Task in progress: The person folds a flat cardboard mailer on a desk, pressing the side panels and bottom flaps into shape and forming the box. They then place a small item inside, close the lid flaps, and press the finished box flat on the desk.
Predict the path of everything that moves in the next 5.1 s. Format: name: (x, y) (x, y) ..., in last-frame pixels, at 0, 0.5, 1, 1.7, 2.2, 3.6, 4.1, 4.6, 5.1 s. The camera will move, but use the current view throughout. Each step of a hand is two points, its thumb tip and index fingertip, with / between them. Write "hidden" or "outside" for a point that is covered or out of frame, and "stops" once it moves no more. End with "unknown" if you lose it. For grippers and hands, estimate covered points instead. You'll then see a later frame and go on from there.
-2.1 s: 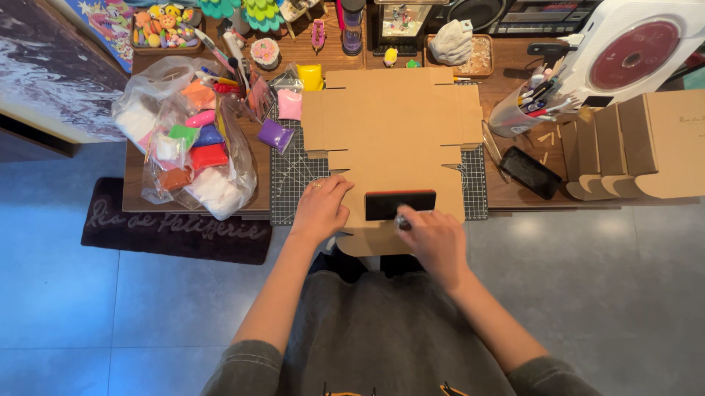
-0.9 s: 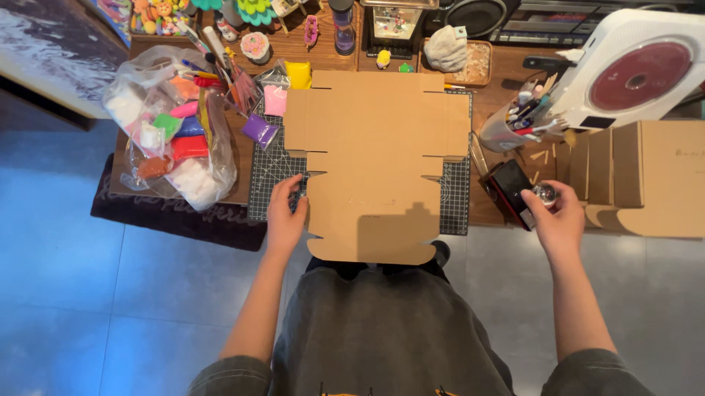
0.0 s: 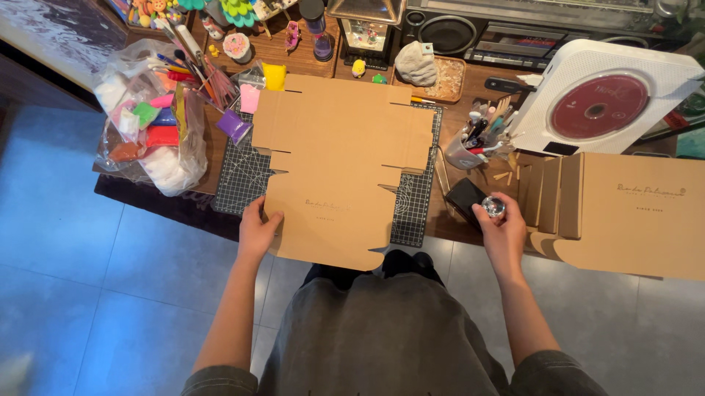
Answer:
left hand: (283, 210)/(266, 191) (287, 210)/(270, 191) (283, 207)/(275, 190) (287, 204)/(282, 188) (284, 206)/(279, 181) (284, 185)/(280, 165) (288, 185)/(281, 165) (286, 173)/(273, 144) (295, 140)/(289, 115)
right hand: (476, 208)/(492, 196) (482, 205)/(502, 193) (415, 223)/(430, 210) (398, 209)/(409, 200) (397, 208)/(409, 199) (406, 200)/(417, 185) (402, 201)/(414, 188) (394, 192)/(421, 174) (390, 153)/(407, 132)

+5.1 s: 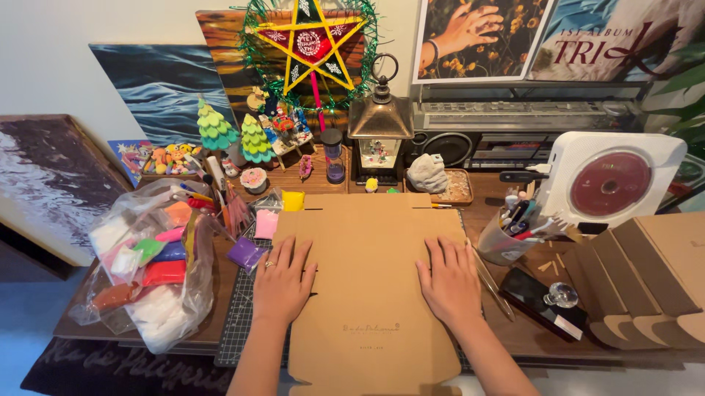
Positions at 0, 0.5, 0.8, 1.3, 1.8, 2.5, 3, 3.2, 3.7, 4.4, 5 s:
flat brown cardboard mailer: (369, 286) (372, 285) (375, 298) (374, 301) (375, 294) (375, 293) (377, 298) (379, 298) (379, 301) (377, 294) (373, 297)
left hand: (314, 266)/(306, 241) (317, 269)/(308, 243) (322, 273)/(311, 242) (311, 312)/(294, 278) (318, 299)/(297, 261) (321, 298)/(301, 261) (315, 285)/(305, 238) (317, 290)/(305, 230) (310, 292)/(303, 216) (297, 295)/(305, 261) (339, 316)/(323, 272)
right hand: (421, 265)/(432, 241) (422, 268)/(440, 242) (424, 276)/(436, 245) (436, 301)/(445, 272) (427, 287)/(443, 253) (427, 298)/(451, 259) (431, 285)/(448, 238) (432, 283)/(446, 227) (439, 287)/(448, 215) (430, 289)/(442, 263) (407, 312)/(426, 273)

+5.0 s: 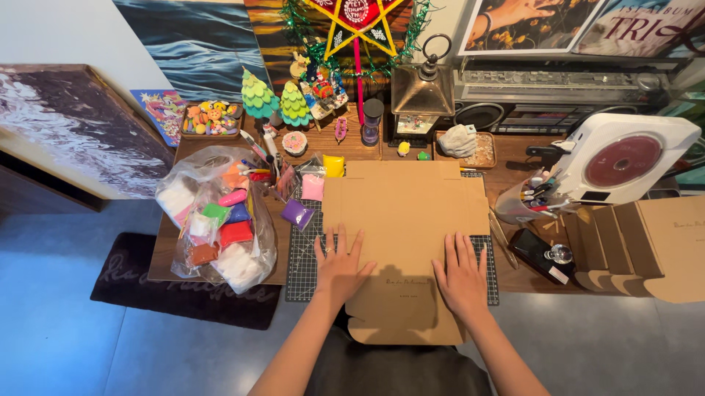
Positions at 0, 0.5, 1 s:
flat brown cardboard mailer: (404, 246) (407, 248) (409, 233)
left hand: (375, 260)/(361, 224) (342, 226)/(319, 213) (331, 206)/(326, 196)
right hand: (432, 259)/(449, 229) (478, 216)/(494, 212) (494, 204)/(492, 196)

